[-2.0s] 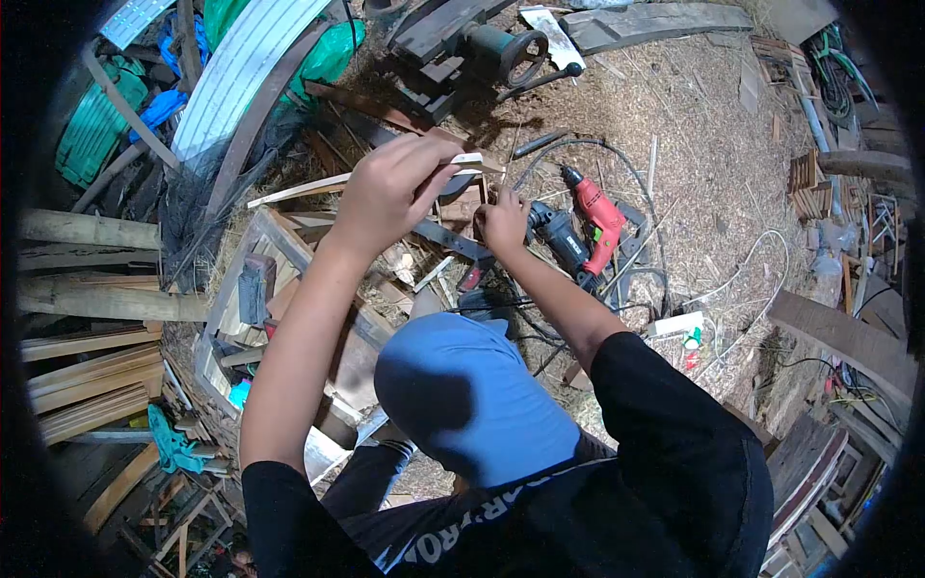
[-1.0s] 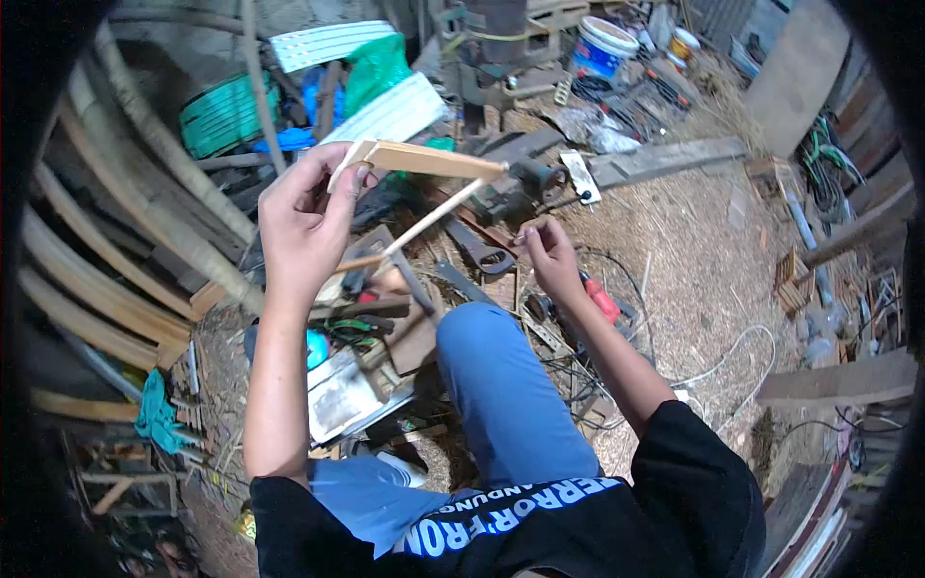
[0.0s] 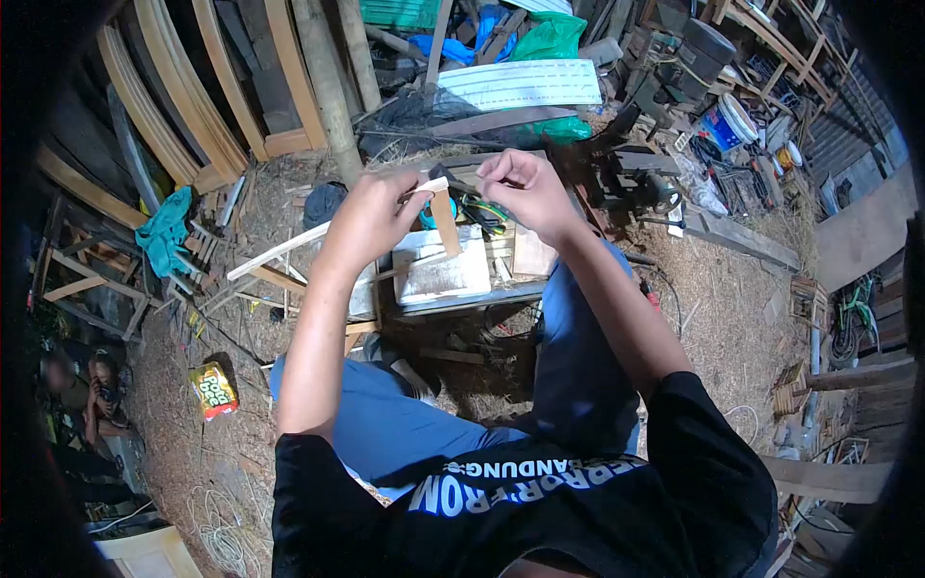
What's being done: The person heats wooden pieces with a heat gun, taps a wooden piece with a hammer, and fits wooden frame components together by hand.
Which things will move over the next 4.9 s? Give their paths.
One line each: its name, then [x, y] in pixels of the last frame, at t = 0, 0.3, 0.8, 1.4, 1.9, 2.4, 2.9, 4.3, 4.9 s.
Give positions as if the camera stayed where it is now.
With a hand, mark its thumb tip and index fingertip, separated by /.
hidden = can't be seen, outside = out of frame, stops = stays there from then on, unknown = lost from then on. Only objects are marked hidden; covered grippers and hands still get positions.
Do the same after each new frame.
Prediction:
light wooden slat frame: [445, 223] [446, 221] [452, 224] [447, 223] [428, 228] [373, 248] [387, 262] [417, 239] [444, 260]
short flat wooden block: [451, 355] [451, 355] [451, 355] [451, 355] [451, 355] [451, 355] [449, 355] [438, 276] [425, 278]
left hand: [429, 195]/[419, 187] [434, 195]/[427, 185] [443, 201]/[435, 192] [432, 202]/[426, 194] [399, 211]/[394, 198] [322, 257]/[320, 245] [335, 276]/[332, 263] [390, 210]/[382, 198] [431, 234]/[423, 221]
right hand: [486, 188]/[498, 183] [491, 193]/[497, 185] [493, 216]/[490, 213] [517, 263]/[564, 253] [484, 336]/[491, 327] [475, 364]/[478, 351] [477, 361]/[482, 355] [468, 249]/[468, 227] [455, 270]/[462, 249]

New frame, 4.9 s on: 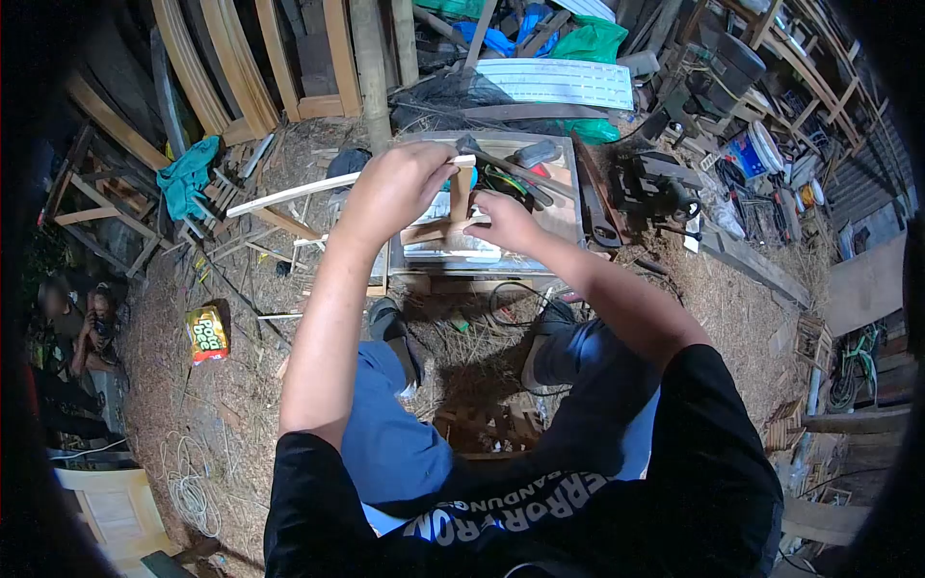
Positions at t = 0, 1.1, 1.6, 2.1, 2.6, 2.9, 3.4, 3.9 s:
light wooden slat frame: [460, 198] [479, 160] [482, 144] [487, 145] [483, 148] stops
short flat wooden block: [438, 231] [446, 224] [458, 204] [460, 192] [454, 195] [452, 194] [462, 192] [462, 192]
left hand: [451, 170]/[446, 158] [470, 134]/[467, 124] [473, 114]/[473, 106] [478, 117]/[473, 111] [475, 120]/[472, 116] stops
right hand: [468, 230]/[478, 210] [481, 203]/[493, 186] [492, 223]/[499, 203] [492, 203]/[497, 182] [482, 210]/[495, 197] [481, 209]/[493, 199] [514, 157]/[511, 154] [498, 128]/[500, 113]

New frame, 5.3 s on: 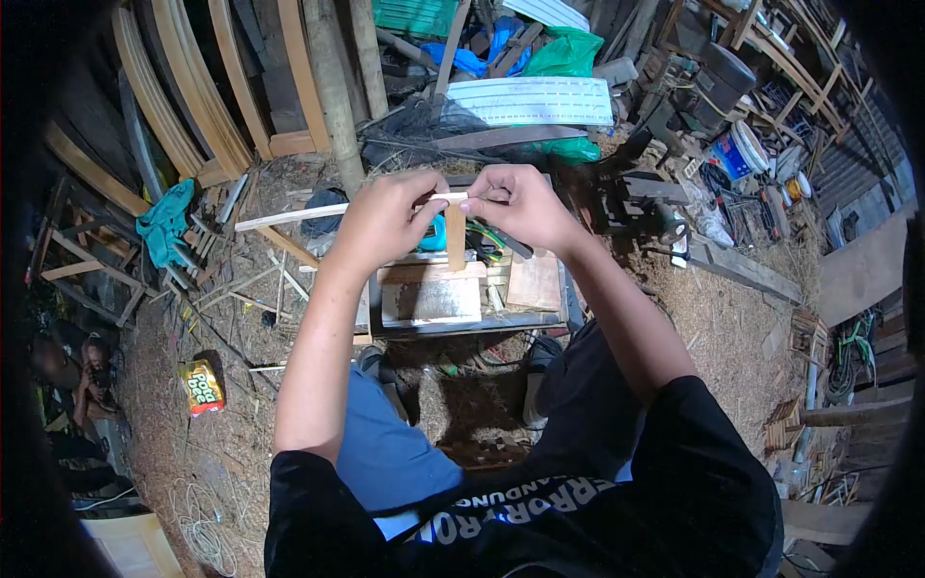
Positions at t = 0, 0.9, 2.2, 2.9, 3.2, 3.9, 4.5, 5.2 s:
right hand: [465, 206]/[472, 204] [468, 203]/[462, 202] [470, 208]/[470, 199] [461, 209]/[465, 200] [461, 210]/[468, 205] [501, 177]/[483, 173] [476, 179]/[474, 172] [464, 204]/[466, 202]

